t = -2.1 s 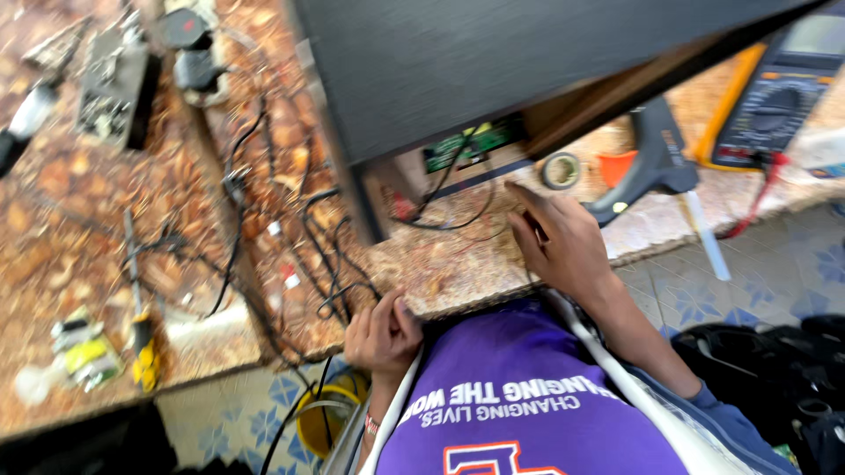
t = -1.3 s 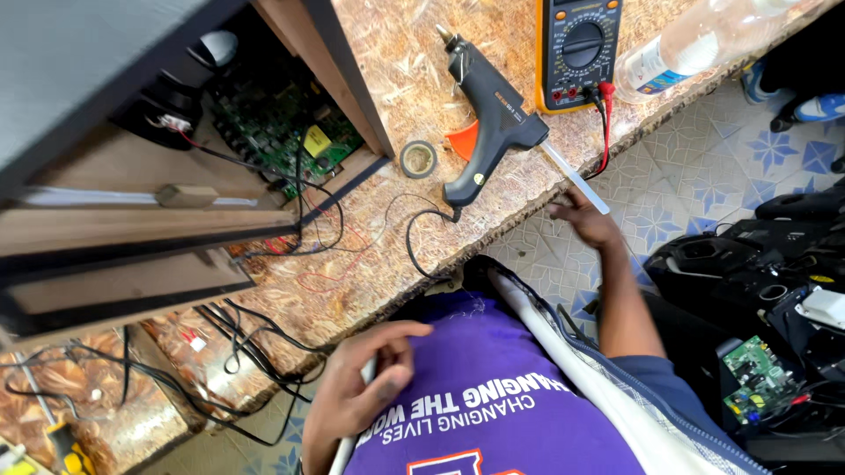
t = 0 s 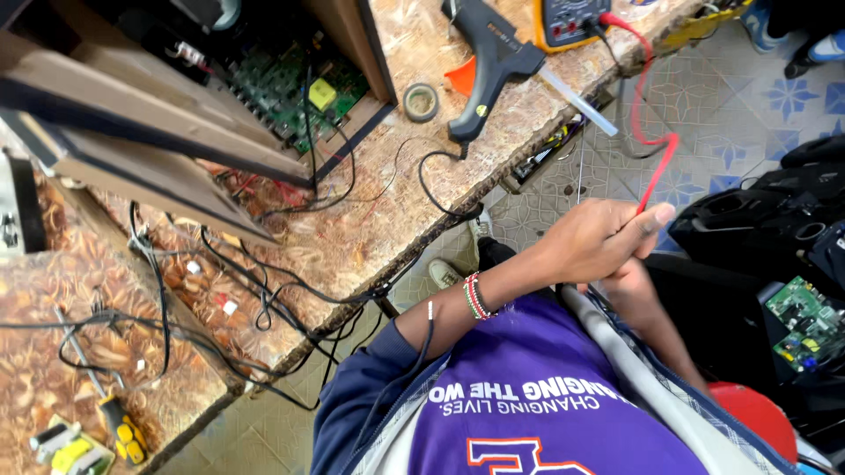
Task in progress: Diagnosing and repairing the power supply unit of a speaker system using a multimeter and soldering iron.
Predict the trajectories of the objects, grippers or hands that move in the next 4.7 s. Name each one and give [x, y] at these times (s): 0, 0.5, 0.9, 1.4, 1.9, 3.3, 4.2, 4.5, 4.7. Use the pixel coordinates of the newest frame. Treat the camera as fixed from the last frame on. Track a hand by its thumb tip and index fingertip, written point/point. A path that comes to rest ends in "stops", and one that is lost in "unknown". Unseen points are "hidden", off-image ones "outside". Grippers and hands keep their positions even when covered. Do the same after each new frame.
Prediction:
grey multimeter probe with red tip and lead: [670, 215] [694, 261] outside outside outside [587, 5] [502, 271] [373, 349] [263, 405]
grey multimeter probe with black tip and lead: [665, 223] [690, 269] outside outside outside hidden [528, 279] [424, 340] [408, 331]
orange and grey digital multimeter: [573, 16] [573, 16] outside outside outside outside [513, 133] hidden hidden
left hand: [665, 209]/[639, 254] [731, 162]/[656, 197] outside outside outside outside [484, 261]/[462, 222] [376, 335]/[383, 321] [282, 382]/[305, 352]
right hand: [592, 282]/[581, 285] [733, 235]/[703, 240] outside outside/[600, 2] outside outside [502, 303]/[462, 298] [423, 369]/[382, 337] [380, 330]/[353, 306]

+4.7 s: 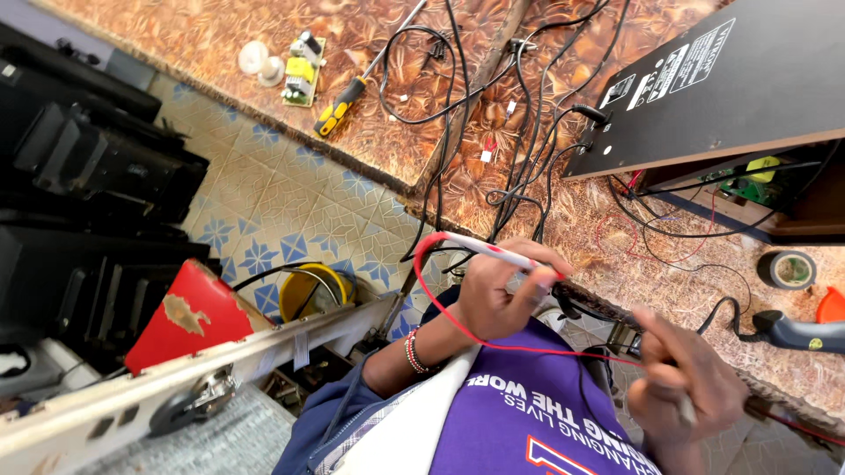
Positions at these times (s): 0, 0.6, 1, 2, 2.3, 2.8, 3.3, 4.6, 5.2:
grey multimeter probe with red tip and lead: [496, 253] [648, 369] [670, 372] [504, 284] [507, 271] [507, 289] [501, 292] [501, 299] [500, 288]
grey multimeter probe with black tip and lead: [676, 391] [641, 393] [663, 393] [685, 389] [677, 353] [626, 357] [620, 352] [577, 288] [569, 289]
black cable with angled jack plug: [436, 53] [438, 44] [441, 47] [562, 232] [562, 232] [562, 232] [562, 232] [557, 255] [548, 252]
left hand: [548, 272]/[562, 273] [498, 61]/[503, 52] [502, 87]/[511, 75] [549, 275]/[574, 254] [552, 263]/[573, 254] [557, 285]/[554, 278] [550, 289]/[544, 273] [549, 281]/[538, 269] [541, 264]/[535, 254]
right hand: [667, 362]/[646, 312] [624, 348]/[614, 338] [643, 350]/[635, 343] [682, 356]/[646, 315] [689, 379]/[644, 308] [622, 341]/[594, 310] [612, 331]/[582, 303] [554, 254]/[552, 245] [550, 257]/[547, 248]

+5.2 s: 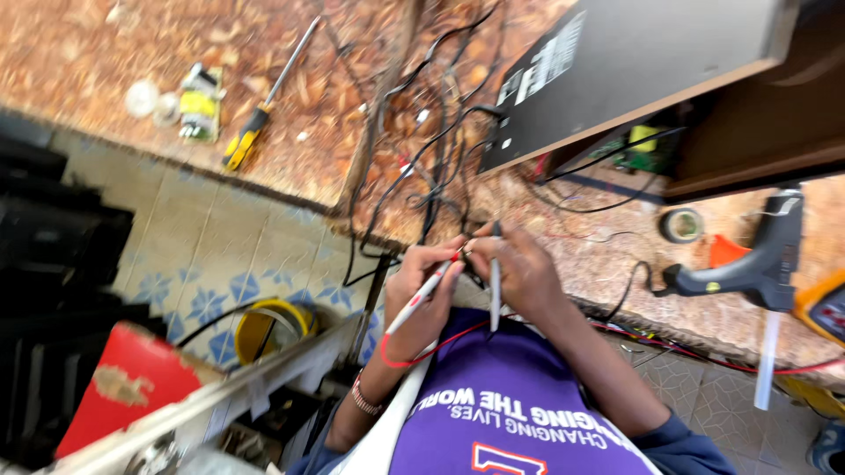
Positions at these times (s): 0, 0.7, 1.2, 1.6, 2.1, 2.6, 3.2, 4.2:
grey multimeter probe with red tip and lead: [424, 292] [419, 292] [419, 294] [420, 294] [422, 294] [419, 285] [423, 265] [420, 269]
grey multimeter probe with black tip and lead: [495, 280] [499, 275] [500, 272] [500, 273] [500, 273] [504, 273] [616, 279] [618, 258]
black cable with angled jack plug: [466, 248] [473, 250] [469, 247] [471, 248] [471, 248] [474, 245] [487, 229] [485, 233]
thin red and black speaker wires: [594, 237] [594, 237] [594, 237] [594, 237] [594, 237] [594, 237] [594, 237] [584, 201]
right hand: [473, 252]/[467, 245] [476, 246]/[472, 242] [479, 243]/[470, 240] [481, 243]/[473, 240] [480, 244]/[472, 240] [483, 246]/[477, 243] [589, 242]/[602, 220] [581, 219]/[597, 211]

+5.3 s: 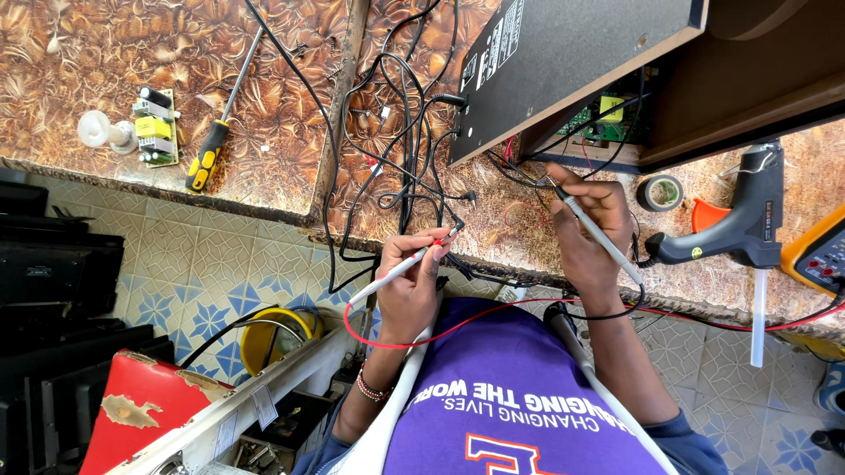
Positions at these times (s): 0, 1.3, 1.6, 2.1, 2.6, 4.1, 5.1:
grey multimeter probe with black tip and lead: [597, 232] [602, 232] [603, 259] [499, 271] [507, 268] [617, 244] [605, 228]
thin red and black speaker wires: [545, 182] [561, 182] [579, 198] [579, 198] [579, 198] [562, 185] [548, 180]
left hand: [437, 247]/[430, 245] [439, 245]/[432, 241] [439, 246]/[430, 243] [438, 248]/[431, 245] [452, 249]/[439, 245] [445, 238]/[452, 223] [444, 239]/[450, 224]
right hand: [554, 202]/[569, 192] [555, 204]/[569, 194] [588, 209]/[577, 190] [462, 243]/[454, 222] [474, 230]/[463, 223] [574, 204]/[592, 188] [554, 194]/[565, 183]

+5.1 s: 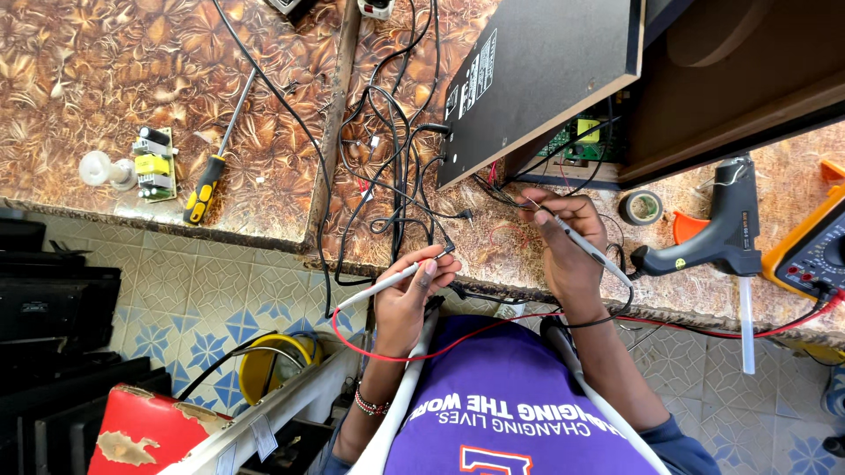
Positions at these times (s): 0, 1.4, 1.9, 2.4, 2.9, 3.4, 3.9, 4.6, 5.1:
right hand: [537, 215]/[547, 205] [539, 212]/[550, 204] [535, 211]/[549, 204] [540, 212]/[552, 203] [540, 217]/[552, 209] [551, 218]/[559, 214] stops

